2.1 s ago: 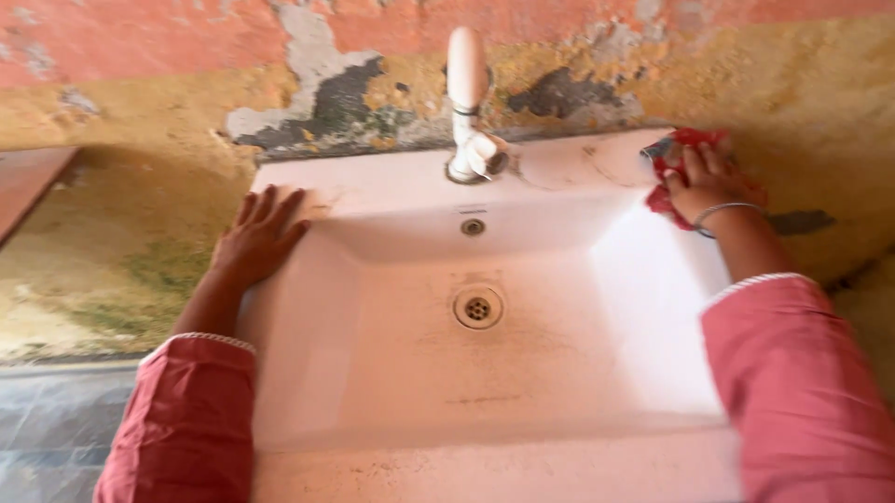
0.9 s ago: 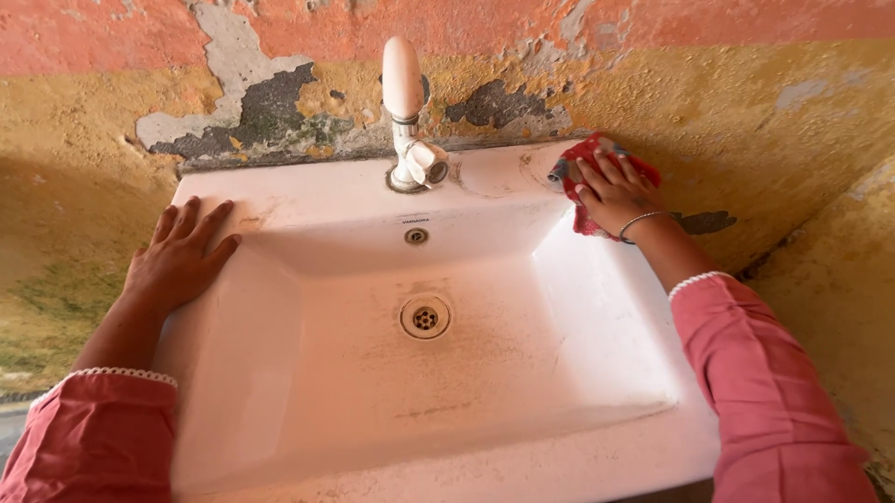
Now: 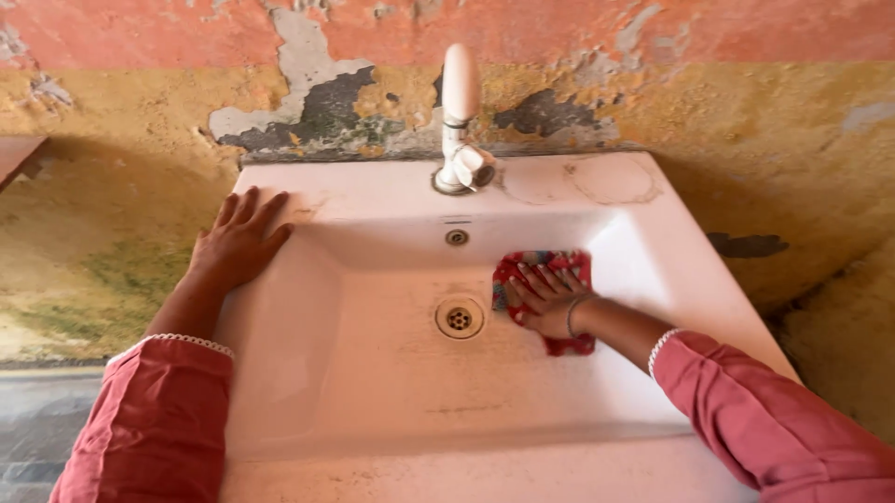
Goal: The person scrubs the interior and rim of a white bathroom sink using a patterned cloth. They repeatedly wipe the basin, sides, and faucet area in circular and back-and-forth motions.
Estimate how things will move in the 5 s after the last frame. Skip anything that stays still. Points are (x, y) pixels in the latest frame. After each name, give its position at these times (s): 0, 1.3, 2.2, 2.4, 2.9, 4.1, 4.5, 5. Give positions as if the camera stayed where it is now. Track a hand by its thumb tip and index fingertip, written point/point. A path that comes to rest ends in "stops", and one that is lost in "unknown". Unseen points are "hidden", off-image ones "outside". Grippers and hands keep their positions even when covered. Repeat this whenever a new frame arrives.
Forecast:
red patterned cloth: (545, 293) (509, 284) (473, 374) (434, 297) (497, 303) (535, 250) (345, 246) (543, 253)
left hand: (289, 229)/(279, 192) (532, 315)/(538, 279) (471, 411)/(484, 412) (445, 340)/(449, 305) (510, 356)/(520, 309) (515, 261)/(543, 248) (369, 274)/(406, 261) (539, 267)/(555, 251)
right hand: (517, 320)/(511, 283) (545, 241)/(534, 218) (540, 253)/(517, 198) unknown

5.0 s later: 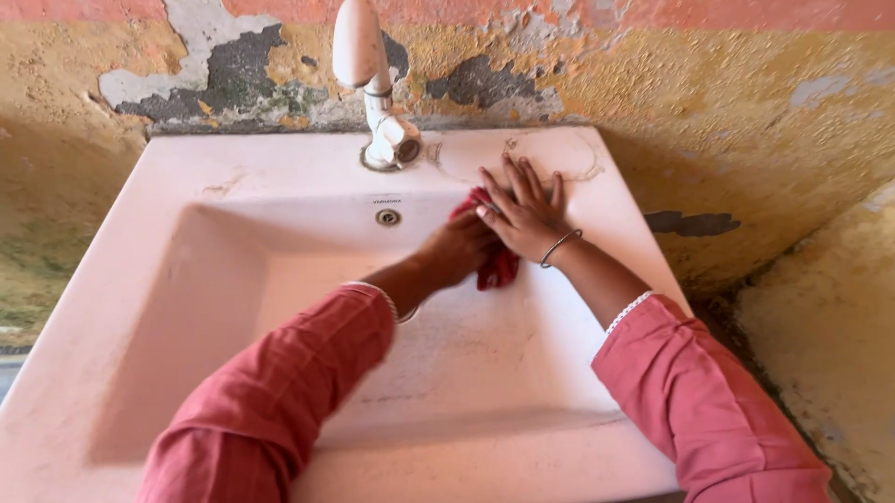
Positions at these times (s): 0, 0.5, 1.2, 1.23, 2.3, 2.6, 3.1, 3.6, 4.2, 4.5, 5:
red patterned cloth: (487, 240) (278, 243) (374, 238) (347, 240) (465, 322) (444, 298) (463, 316) (471, 328) (326, 392) (279, 325) (486, 314)
left hand: (483, 255)/(500, 238) (271, 276)/(296, 251) (355, 268)/(375, 249) (333, 271)/(354, 250) (459, 314)/(466, 292) (465, 319)/(467, 286) (478, 343)/(488, 298) (486, 355)/(501, 310) (320, 335)/(323, 297) (385, 319)/(387, 285) (491, 358)/(511, 328)
right hand: (480, 214)/(481, 173) (474, 219)/(477, 175) (484, 211)/(479, 172) (483, 211)/(479, 172) (479, 216)/(478, 172) (480, 217)/(479, 173) (479, 225)/(482, 171) (480, 227)/(480, 172) stops

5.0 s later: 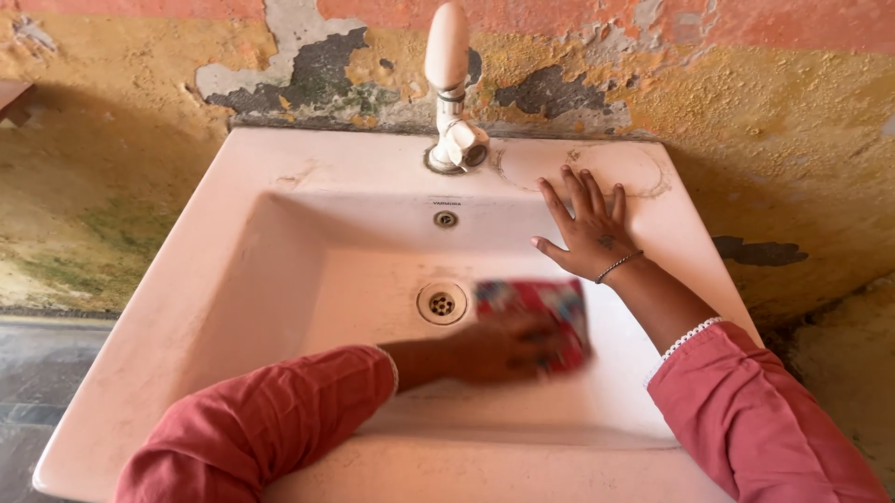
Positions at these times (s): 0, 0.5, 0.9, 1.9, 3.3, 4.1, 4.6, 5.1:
red patterned cloth: (536, 324) (536, 343) (544, 340) (526, 300) (316, 313) (424, 377) (496, 352) (419, 310)
left hand: (538, 370)/(560, 341) (547, 376)/(572, 344) (543, 375)/(565, 340) (558, 277)/(554, 253) (349, 291)/(340, 264) (454, 380)/(464, 350) (500, 421)/(526, 390) (483, 341)/(484, 295)

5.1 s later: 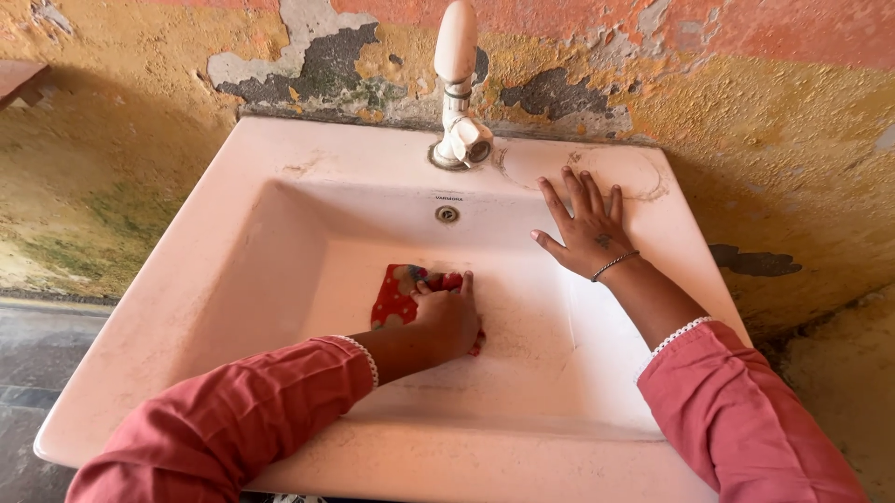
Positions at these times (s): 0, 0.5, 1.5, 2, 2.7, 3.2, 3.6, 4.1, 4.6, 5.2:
red patterned cloth: (420, 303) (484, 370) (532, 327) (540, 345) (296, 352) (294, 268) (298, 281) (538, 352) (548, 357) (546, 344)
left hand: (482, 335)/(484, 291) (492, 416)/(519, 370) (545, 379)/(564, 317) (554, 396)/(582, 362) (318, 384)/(283, 383) (311, 334)/(338, 267) (320, 314)/(313, 280) (531, 385)/(547, 340) (556, 415)/(572, 356) (529, 386)/(560, 345)

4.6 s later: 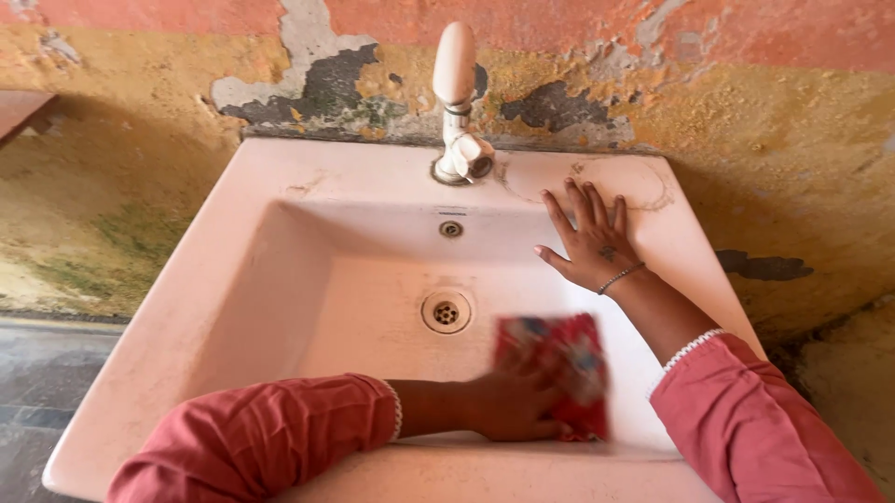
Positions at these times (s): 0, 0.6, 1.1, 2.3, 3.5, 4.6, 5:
red patterned cloth: (554, 372) (552, 358) (381, 357) (504, 323) (503, 372) (547, 355) (334, 388)
left hand: (562, 430)/(578, 370) (534, 401)/(565, 359) (388, 374)/(381, 368) (481, 372)/(502, 343) (485, 427)/(519, 398) (528, 357)/(535, 331) (394, 340)/(401, 307)

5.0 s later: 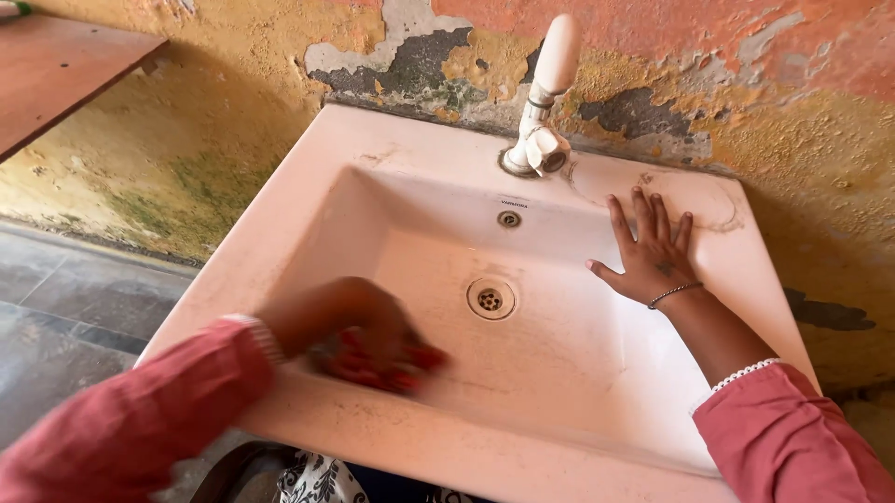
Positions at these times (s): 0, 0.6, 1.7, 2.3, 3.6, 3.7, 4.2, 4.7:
red patterned cloth: (378, 358) (595, 354) (466, 272) (528, 319) (580, 322) (594, 335) (562, 288) (406, 282)
left hand: (440, 320)/(447, 291) (577, 407)/(608, 361) (469, 302)/(478, 288) (499, 276)/(504, 268) (608, 370)/(611, 323) (605, 371)/(608, 322) (602, 324)/(590, 281) (484, 303)/(477, 267)

